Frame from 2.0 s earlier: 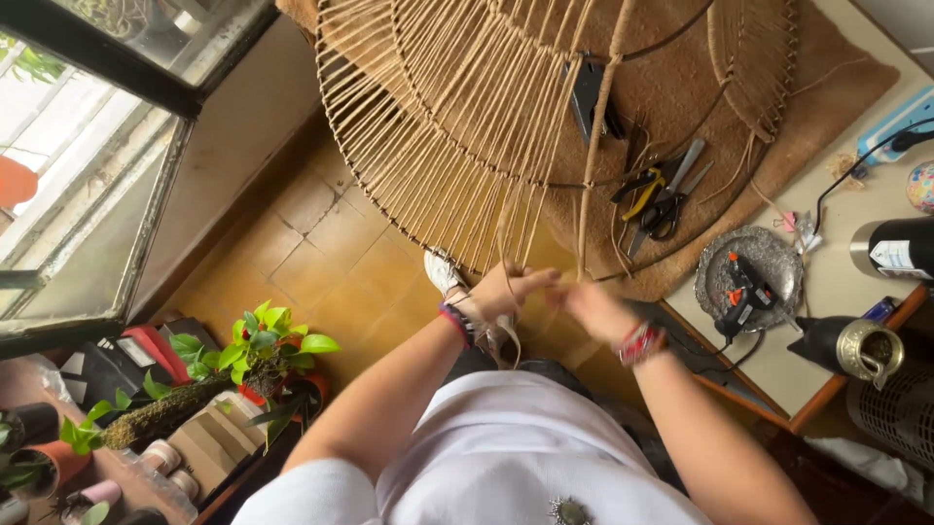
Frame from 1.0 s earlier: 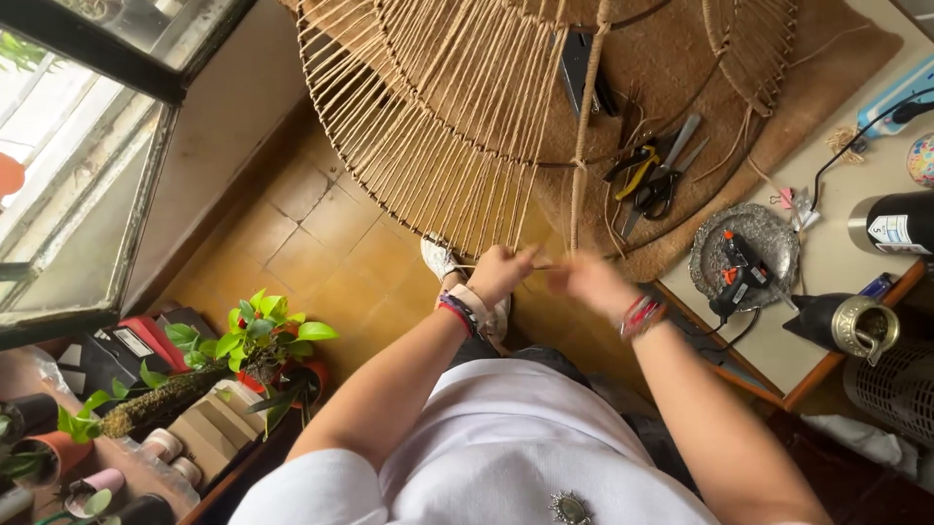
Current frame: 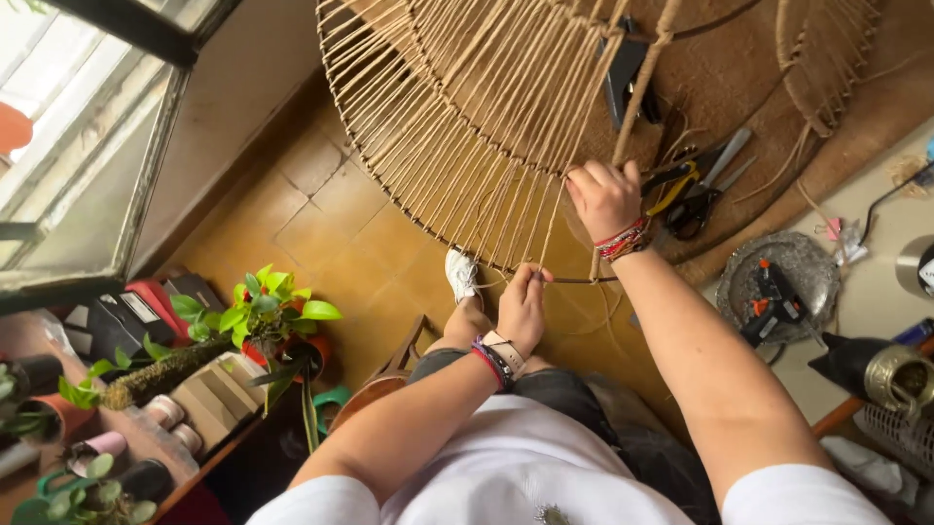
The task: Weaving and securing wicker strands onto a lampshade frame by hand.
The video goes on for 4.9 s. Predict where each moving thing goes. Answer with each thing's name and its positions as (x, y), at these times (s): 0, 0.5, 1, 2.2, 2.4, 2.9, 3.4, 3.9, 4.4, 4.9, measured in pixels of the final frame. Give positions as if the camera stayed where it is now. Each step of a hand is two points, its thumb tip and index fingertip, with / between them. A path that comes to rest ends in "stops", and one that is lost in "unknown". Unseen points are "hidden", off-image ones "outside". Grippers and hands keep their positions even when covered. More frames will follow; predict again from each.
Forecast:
long tan wicker strand: (549, 236) (543, 262) (538, 271) (532, 259) (547, 293) (544, 329) (557, 351) (581, 346) (579, 303) (535, 322)
left hand: (536, 276)/(546, 278) (535, 289)/(541, 289) (528, 284)/(542, 278) (521, 271)/(526, 261) (525, 299)/(541, 295) (543, 327)/(536, 346) (549, 348)/(537, 355) (540, 345)/(529, 343) (548, 353)/(527, 351) (541, 327)/(545, 340)
right hand: (567, 178)/(572, 175) (567, 183)/(570, 179) (587, 209)/(583, 190) (557, 269)/(550, 266) (566, 320)/(555, 316) (573, 369)/(566, 373) (584, 359)/(569, 356) (599, 346)/(579, 345) (593, 334)/(579, 335) (557, 355)/(545, 353)

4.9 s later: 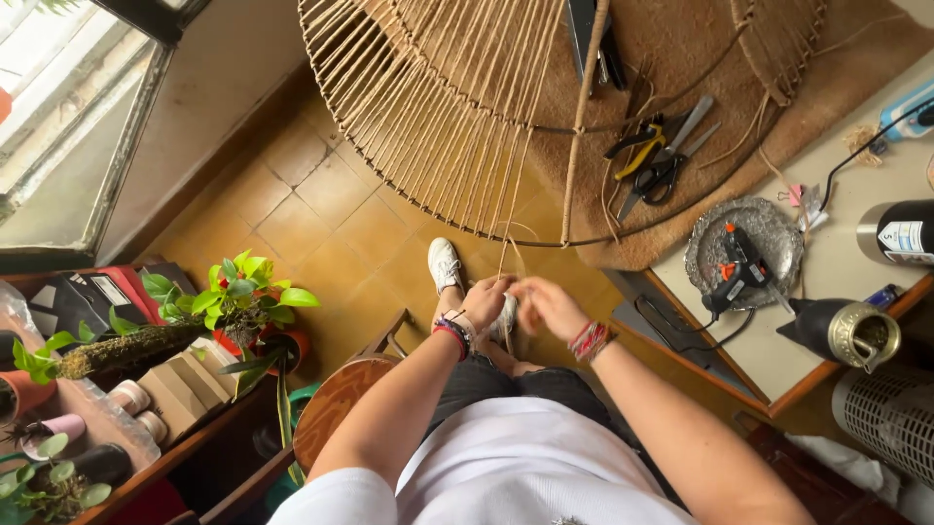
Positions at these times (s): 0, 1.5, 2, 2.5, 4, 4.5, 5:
long tan wicker strand: (505, 270) (491, 257) (517, 224) (513, 200) (563, 171) (542, 205) (577, 213)
left hand: (511, 274)/(515, 290) (494, 274)/(486, 270) (508, 216)/(497, 227) (499, 245)/(487, 243) (527, 213)/(525, 221) (529, 201)/(531, 217) (536, 232)/(521, 228)
right hand: (526, 301)/(514, 300) (533, 289)/(518, 290) (533, 208)/(528, 206) (523, 175)/(518, 181) (575, 95)/(556, 133) (540, 274)/(538, 270) (574, 216)/(553, 217)

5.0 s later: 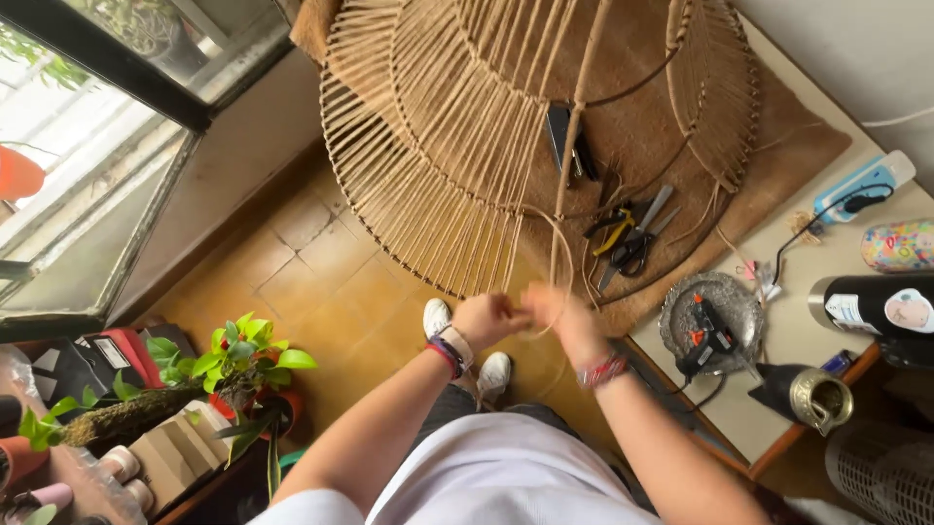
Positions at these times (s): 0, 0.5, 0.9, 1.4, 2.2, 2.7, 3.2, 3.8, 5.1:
long tan wicker strand: (555, 299) (542, 272) (550, 282) (553, 283) (527, 270) (524, 202) (555, 39) (566, 86) (541, 182)
left hand: (520, 316)/(507, 311) (506, 319)/(491, 309) (506, 318)/(489, 312) (507, 317)/(495, 307) (498, 290)/(501, 248) (543, 235)/(536, 232) (551, 68)/(548, 49) (543, 80)/(537, 90) (529, 176)/(521, 188)
right hand: (552, 301)/(534, 302) (542, 312)/(528, 304) (553, 295)/(536, 287) (554, 306)/(535, 302) (567, 262)/(548, 258) (514, 175)/(506, 178) outside/(586, 19) (606, 81)/(601, 90) (547, 212)/(539, 218)

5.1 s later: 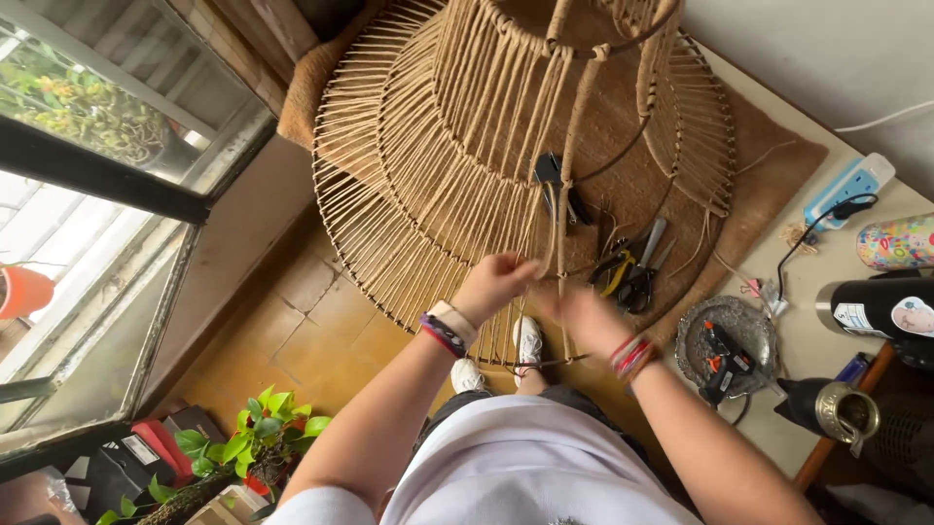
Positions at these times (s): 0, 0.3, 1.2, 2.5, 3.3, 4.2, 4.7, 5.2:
long tan wicker strand: (546, 270) (533, 263) (556, 274) (533, 249) (560, 231) (554, 255) (568, 205) (527, 211)
left hand: (534, 267)/(528, 276) (526, 262)/(533, 264) (523, 276)/(503, 263) (524, 239)/(532, 266) (516, 239)/(529, 246) (506, 252)/(529, 267) (522, 277)/(512, 268) (501, 229)/(518, 201)
right hand: (557, 299)/(549, 302) (556, 322)/(559, 330) (577, 251)/(570, 265) (548, 269)/(537, 272) (586, 139)/(571, 151) (554, 282)/(552, 284) (569, 262)/(547, 249) (542, 201)/(550, 188)

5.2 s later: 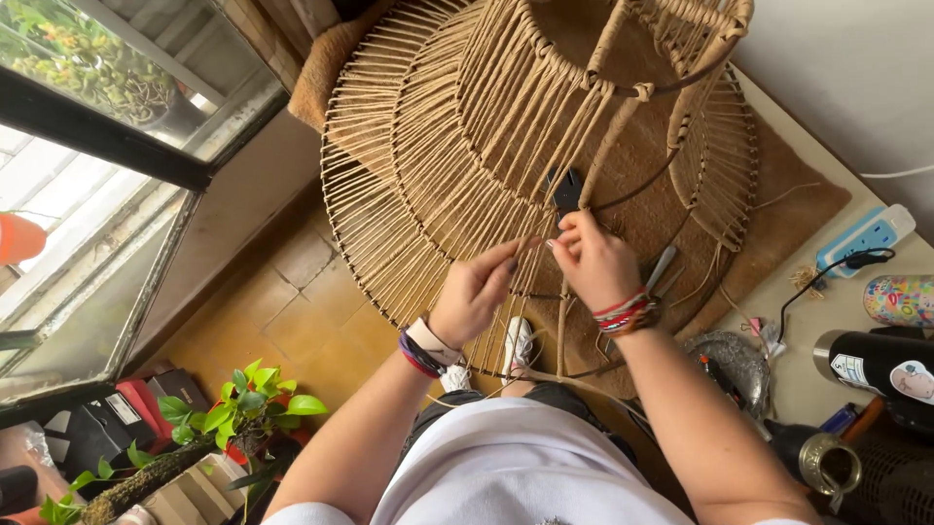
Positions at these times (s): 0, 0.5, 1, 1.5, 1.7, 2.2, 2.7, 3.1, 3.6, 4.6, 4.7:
long tan wicker strand: (540, 248) (542, 234) (567, 179) (576, 172) (627, 61) (639, 49) (667, 26) (632, 262) (574, 282) (578, 250) (574, 243)
left hand: (511, 268)/(533, 241) (508, 318)/(523, 265) (560, 243)/(551, 231) (569, 228)/(560, 211) (627, 81)/(633, 47) (644, 39)/(644, 41) (644, 42)/(641, 42) (575, 276)/(561, 273) (557, 256)/(554, 249) (553, 282)/(550, 251) (555, 299)/(560, 241)
right hand: (557, 235)/(566, 222) (568, 205)/(559, 190) (593, 164)/(588, 158) (572, 163)/(566, 155) (625, 72)/(624, 81) (655, 18)/(635, 35) (690, 59)/(681, 52) (696, 69)/(654, 101) (578, 298)/(573, 288) (631, 251)/(605, 230) (576, 290)/(566, 292)

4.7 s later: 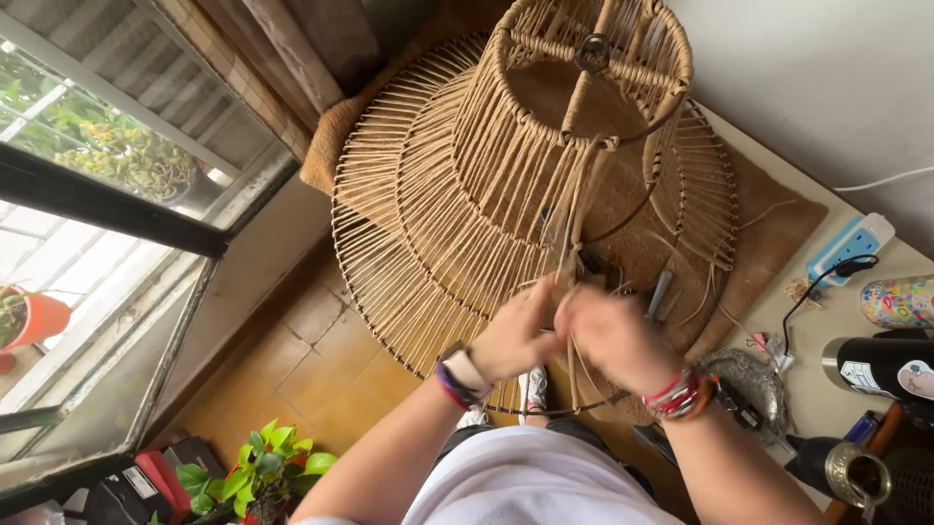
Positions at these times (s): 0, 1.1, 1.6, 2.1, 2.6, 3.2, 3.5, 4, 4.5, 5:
long tan wicker strand: (566, 280) (574, 285) (579, 207) (593, 166) (621, 86) (596, 217) (597, 221) (577, 281) (587, 267) (575, 246)
left hand: (555, 332)/(554, 280) (542, 294)/(549, 270) (550, 283)/(556, 220) (580, 187)/(575, 161) (617, 91)/(608, 92) (588, 261)/(578, 259) (571, 253)/(561, 258) (569, 250)/(583, 268) (570, 261)/(569, 271) (563, 263)/(577, 271)
right hand: (573, 322)/(565, 325) (590, 335)/(570, 320) (609, 192)/(598, 186) (581, 129)/(575, 130) (577, 105)/(578, 88) (653, 177)/(611, 179) (657, 141)/(640, 147) (566, 340)/(570, 341) (647, 283)/(631, 279) (603, 222)/(587, 203)

